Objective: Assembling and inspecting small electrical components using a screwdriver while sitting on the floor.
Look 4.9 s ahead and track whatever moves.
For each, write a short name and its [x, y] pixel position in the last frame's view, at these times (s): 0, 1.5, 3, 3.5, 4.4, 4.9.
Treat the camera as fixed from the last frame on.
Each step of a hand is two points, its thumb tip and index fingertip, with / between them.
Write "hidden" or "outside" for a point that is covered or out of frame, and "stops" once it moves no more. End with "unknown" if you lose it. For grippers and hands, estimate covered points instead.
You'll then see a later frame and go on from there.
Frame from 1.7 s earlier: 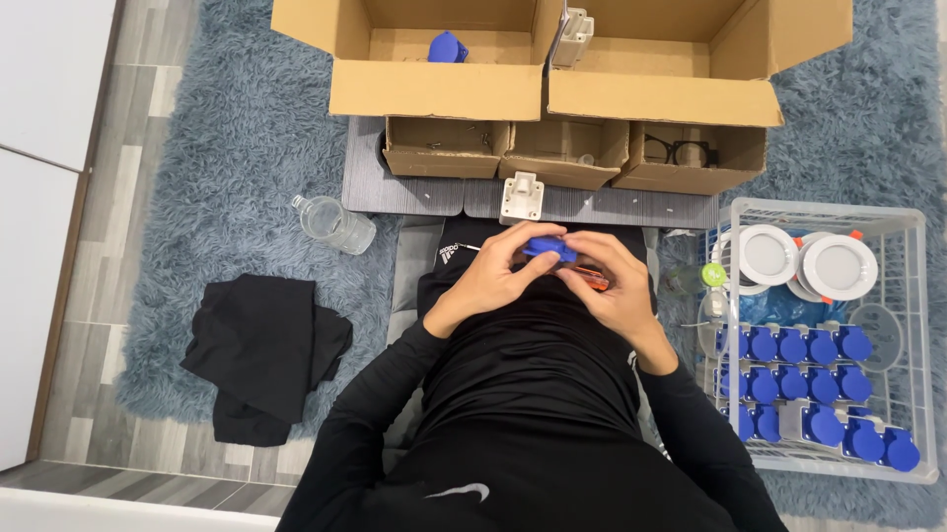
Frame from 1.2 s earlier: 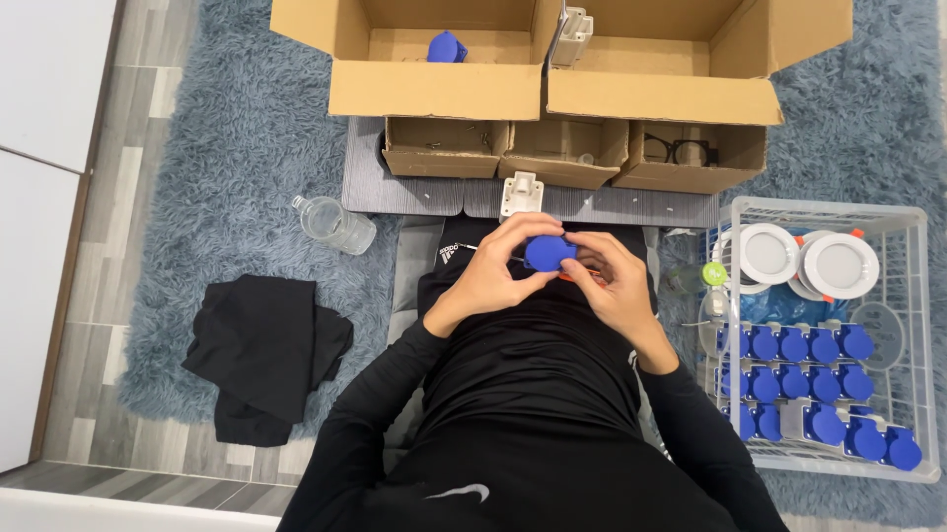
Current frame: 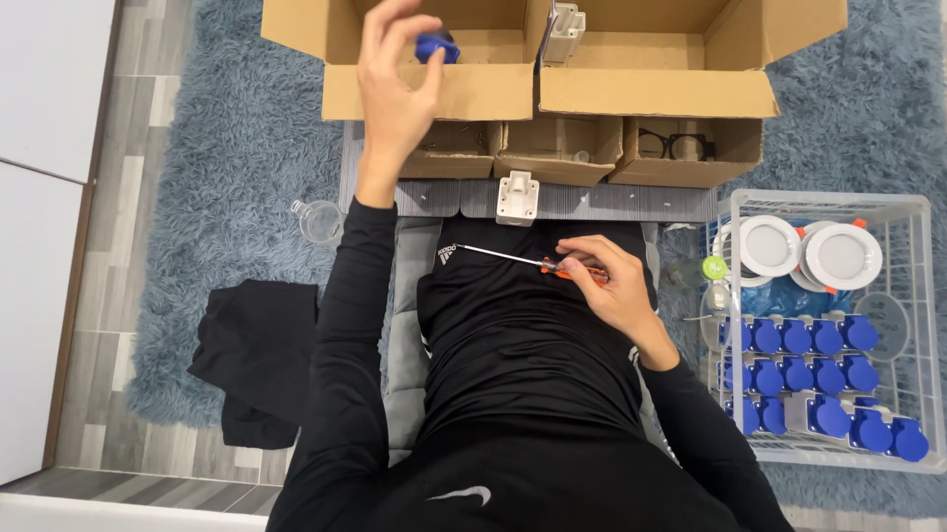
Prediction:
white plastic socket housing: [516, 199] [514, 208] [543, 227] stops
left hand: [440, 55]/[438, 27] [531, 232]/[503, 182] [550, 248]/[527, 220] [549, 251]/[526, 222] [555, 248]/[524, 221] [557, 246]/[522, 221]
right hand: [567, 264]/[563, 248] [580, 234]/[585, 208] [544, 211]/[536, 207] stops

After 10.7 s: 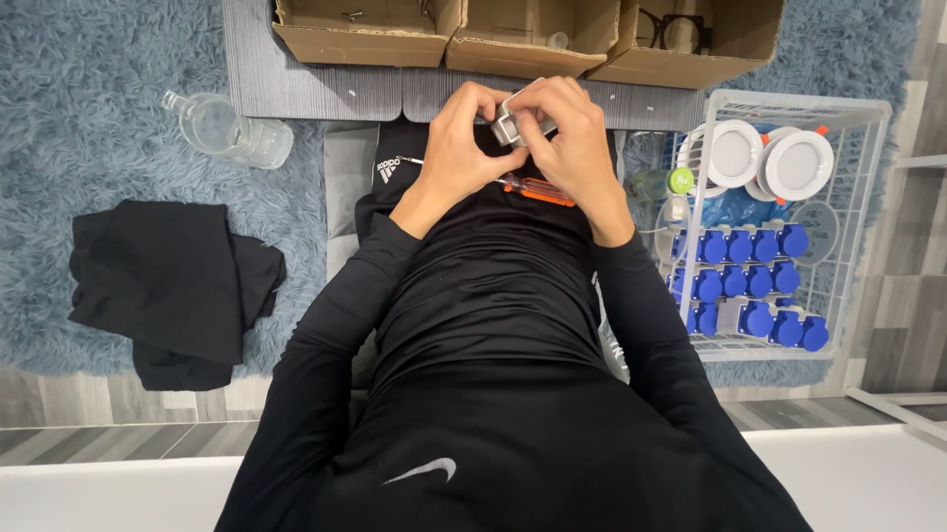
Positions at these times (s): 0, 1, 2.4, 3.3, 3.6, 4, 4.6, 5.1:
left hand: [518, 151]/[491, 122] [530, 149]/[484, 122] [530, 143]/[489, 119] [526, 164]/[516, 98] [532, 166]/[518, 96] [531, 165]/[518, 100] [517, 175]/[517, 101] [514, 166]/[517, 92]
right hand: [520, 117]/[513, 112] [514, 109]/[506, 108] [518, 110]/[509, 110] [554, 112]/[560, 97] [563, 120]/[566, 104] [567, 122]/[564, 109] [567, 124]/[569, 111] [528, 141]/[521, 132]

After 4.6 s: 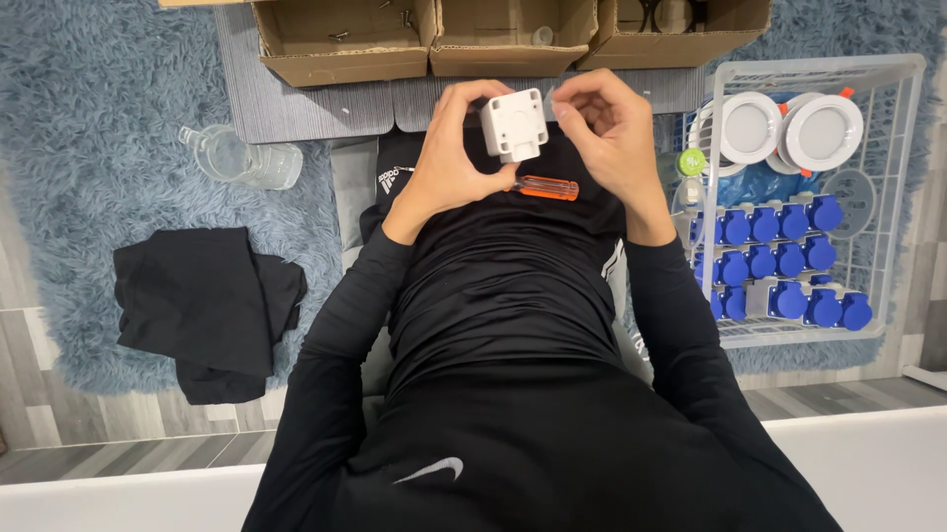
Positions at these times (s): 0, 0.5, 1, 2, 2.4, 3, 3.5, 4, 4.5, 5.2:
left hand: [513, 169]/[503, 94] [510, 160]/[504, 84] [511, 162]/[503, 81] [516, 158]/[503, 81] [517, 160]/[504, 84] [519, 160]/[502, 86] [518, 159]/[501, 87] [517, 158]/[500, 86] [516, 160]/[503, 87] [520, 147]/[505, 83]
right hand: [558, 112]/[558, 98] [519, 134]/[509, 125] [505, 123]/[499, 120] [506, 120]/[495, 118] [507, 121]/[498, 125] [505, 121]/[496, 124] [504, 121]/[496, 126] [507, 121]/[498, 126] [541, 96]/[533, 90] [542, 97]/[538, 90]

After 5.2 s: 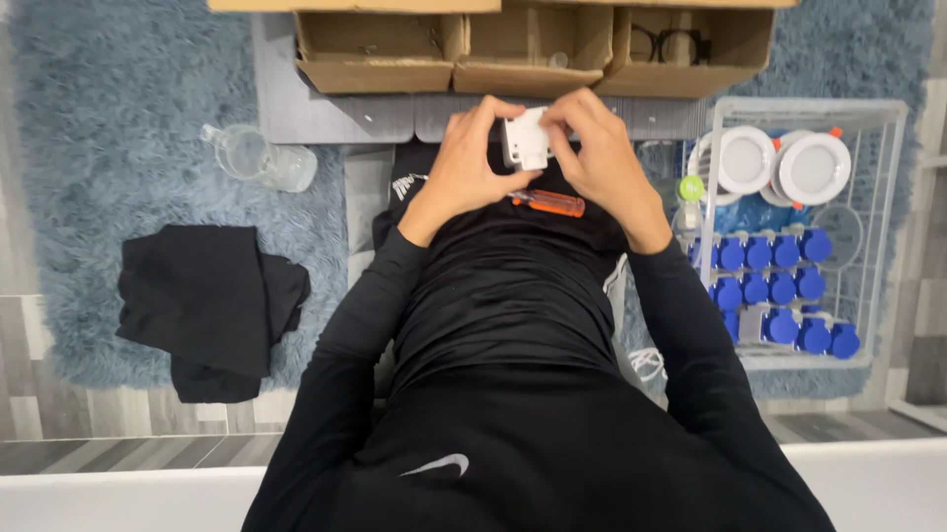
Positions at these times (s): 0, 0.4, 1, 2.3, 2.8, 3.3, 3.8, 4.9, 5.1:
white plastic socket housing: [527, 139] [523, 143] [523, 142] [523, 144] [521, 144] [512, 147] [489, 152] [501, 168] [500, 171]
left hand: [530, 176]/[519, 117] [531, 181]/[515, 115] [527, 180]/[513, 113] [528, 182]/[513, 117] [528, 180]/[513, 115] [527, 184]/[520, 108] [480, 152]/[485, 110] [498, 166]/[505, 131] [507, 183]/[504, 133]
right hand: [552, 131]/[549, 124] [549, 124]/[541, 122] [550, 120]/[539, 121] [549, 120]/[539, 121] [548, 123]/[539, 124] [561, 123]/[553, 115] [543, 127]/[531, 123] [503, 198]/[514, 135] [499, 206]/[510, 131]

